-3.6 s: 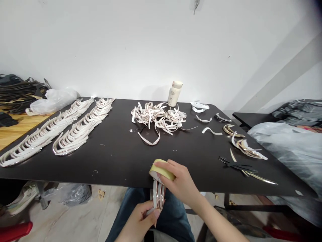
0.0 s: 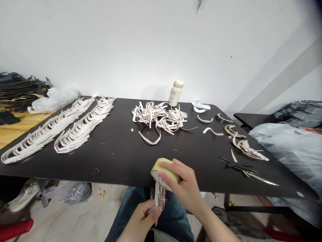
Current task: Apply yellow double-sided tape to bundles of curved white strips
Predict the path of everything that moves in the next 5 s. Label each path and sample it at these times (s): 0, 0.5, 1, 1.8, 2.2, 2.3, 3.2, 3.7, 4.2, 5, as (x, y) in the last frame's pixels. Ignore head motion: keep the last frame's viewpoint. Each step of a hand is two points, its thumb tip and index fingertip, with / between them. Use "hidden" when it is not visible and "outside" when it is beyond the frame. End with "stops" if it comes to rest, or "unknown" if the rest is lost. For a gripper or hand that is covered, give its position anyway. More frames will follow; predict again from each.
yellow tape roll: (166, 173) (166, 183) (165, 183) (174, 177) (174, 171) (164, 176) (164, 162) (163, 159) (164, 171) (160, 191)
bundle of curved white strips: (159, 195) (157, 193) (156, 191) (156, 184) (157, 183) (157, 189) (157, 184) (157, 183) (157, 189) (159, 172)
left hand: (163, 204)/(164, 217) (160, 194)/(158, 210) (159, 194)/(159, 206) (160, 194)/(164, 199) (160, 194)/(164, 197) (159, 193)/(164, 197) (160, 194)/(165, 198) (159, 193)/(164, 199) (159, 194)/(164, 199) (159, 195)/(152, 207)
right hand: (160, 174)/(155, 168) (160, 185)/(155, 177) (161, 186)/(156, 178) (169, 177)/(165, 171) (169, 171)/(165, 165) (163, 175)/(159, 169) (160, 159)/(158, 154) (159, 159)/(156, 154) (158, 171)/(154, 164) (152, 197)/(146, 187)

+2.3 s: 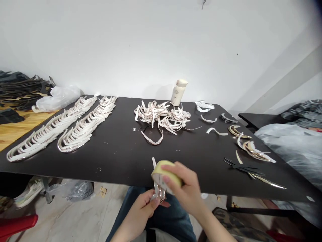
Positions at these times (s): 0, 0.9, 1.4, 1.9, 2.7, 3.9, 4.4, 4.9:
yellow tape roll: (167, 177) (166, 162) (165, 159) (166, 171) (162, 192) (172, 165) (162, 155) (163, 165)
bundle of curved white strips: (159, 189) (159, 184) (159, 183) (159, 189) (161, 172) (160, 185) (161, 187) (161, 190)
left hand: (161, 194)/(166, 197) (162, 194)/(167, 198) (161, 193)/(166, 199) (161, 194)/(166, 199) (161, 196)/(154, 207) (162, 196)/(167, 203) (162, 197)/(169, 203) (162, 197)/(169, 205)
right hand: (166, 175)/(162, 169) (163, 159)/(160, 154) (161, 159)/(158, 154) (160, 172)/(156, 164) (154, 198)/(148, 187) (167, 163)/(163, 156) (157, 151)/(154, 146) (159, 160)/(156, 155)

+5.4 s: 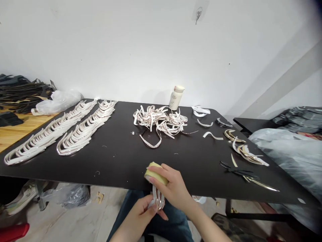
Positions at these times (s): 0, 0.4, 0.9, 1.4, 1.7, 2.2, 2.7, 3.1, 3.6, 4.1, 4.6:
yellow tape roll: (156, 175) (156, 182) (154, 188) (157, 184) (166, 168) (172, 157) (176, 164) (179, 163) (196, 151) stops
bundle of curved white strips: (158, 198) (156, 196) (160, 171) (158, 168) (159, 190) (154, 189) (69, 155) (77, 145) (70, 149) stops
curved white strip: (152, 147) (152, 147) (152, 147) (152, 147) (152, 147) (152, 147) (152, 147) (152, 147) (159, 144) (159, 166) (158, 169)
small bunch of curved white strips: hidden hidden hidden hidden hidden hidden hidden hidden hidden (172, 131) (185, 113)
left hand: (160, 200)/(167, 208) (160, 195)/(165, 203) (159, 194)/(154, 204) (159, 194)/(164, 202) (160, 194)/(164, 201) (152, 200)/(154, 212) (66, 161)/(65, 160) (81, 144)/(78, 141) (158, 148)/(158, 148) (157, 166)/(153, 170) (153, 168)/(154, 173)
right hand: (155, 177)/(151, 170) (155, 185)/(149, 177) (153, 190)/(148, 182) (154, 182)/(149, 175) (162, 165)/(158, 158) (178, 150)/(175, 143) (182, 153)/(177, 153) (177, 158)/(173, 152) (196, 142)/(192, 139) (169, 136)/(172, 137) (184, 117)/(182, 119)

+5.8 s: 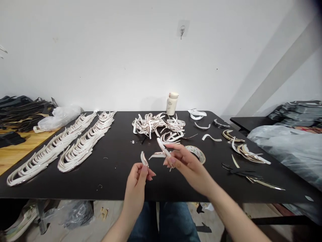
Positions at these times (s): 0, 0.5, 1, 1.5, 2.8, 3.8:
curved white strip: (145, 163) (150, 172) (142, 168) (152, 169) (154, 174) (157, 173)
small bunch of curved white strips: (165, 151) (158, 172) (176, 161) (157, 173) (161, 172) (163, 172)
left hand: (147, 164)/(150, 170) (155, 171)/(158, 174) (142, 168)/(147, 175) (155, 173)/(153, 182) (164, 181)/(151, 189) (162, 180)/(162, 183)
right hand: (170, 157)/(164, 148) (160, 176)/(156, 176) (181, 167)/(176, 173) (161, 183)/(160, 175) (166, 180)/(163, 182) (165, 179)/(159, 176)

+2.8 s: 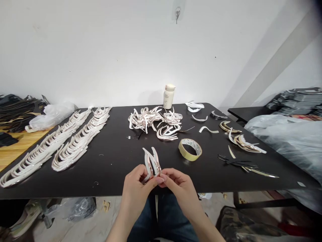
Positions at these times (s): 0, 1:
left hand: (159, 175)/(146, 184) (157, 175)/(158, 177)
right hand: (160, 175)/(158, 177) (159, 173)/(155, 170)

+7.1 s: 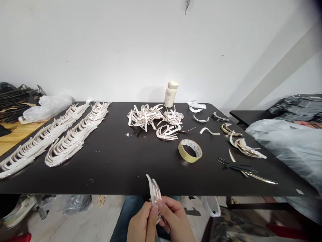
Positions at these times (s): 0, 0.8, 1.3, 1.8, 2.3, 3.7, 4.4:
yellow tape roll: (190, 151) (190, 151) (190, 151) (190, 151) (190, 151) (155, 186) (155, 181)
curved white strip: (152, 196) (150, 191) (151, 191) (152, 191) (151, 193) (152, 203) (153, 201)
small bunch of curved white strips: (157, 196) (156, 190) (156, 190) (157, 190) (157, 195) (157, 204) (159, 202)
left hand: (155, 203)/(160, 217) (155, 203)/(160, 218) (156, 203)/(162, 224) (160, 203)/(167, 221) (156, 204)/(164, 217) (157, 200)/(162, 212) (158, 205)/(166, 216)
right hand: (157, 198)/(153, 211) (155, 199)/(153, 212) (156, 199)/(158, 216) (160, 197)/(160, 215) (199, 157)/(203, 155) (158, 187)/(147, 182) (158, 183)/(147, 177)

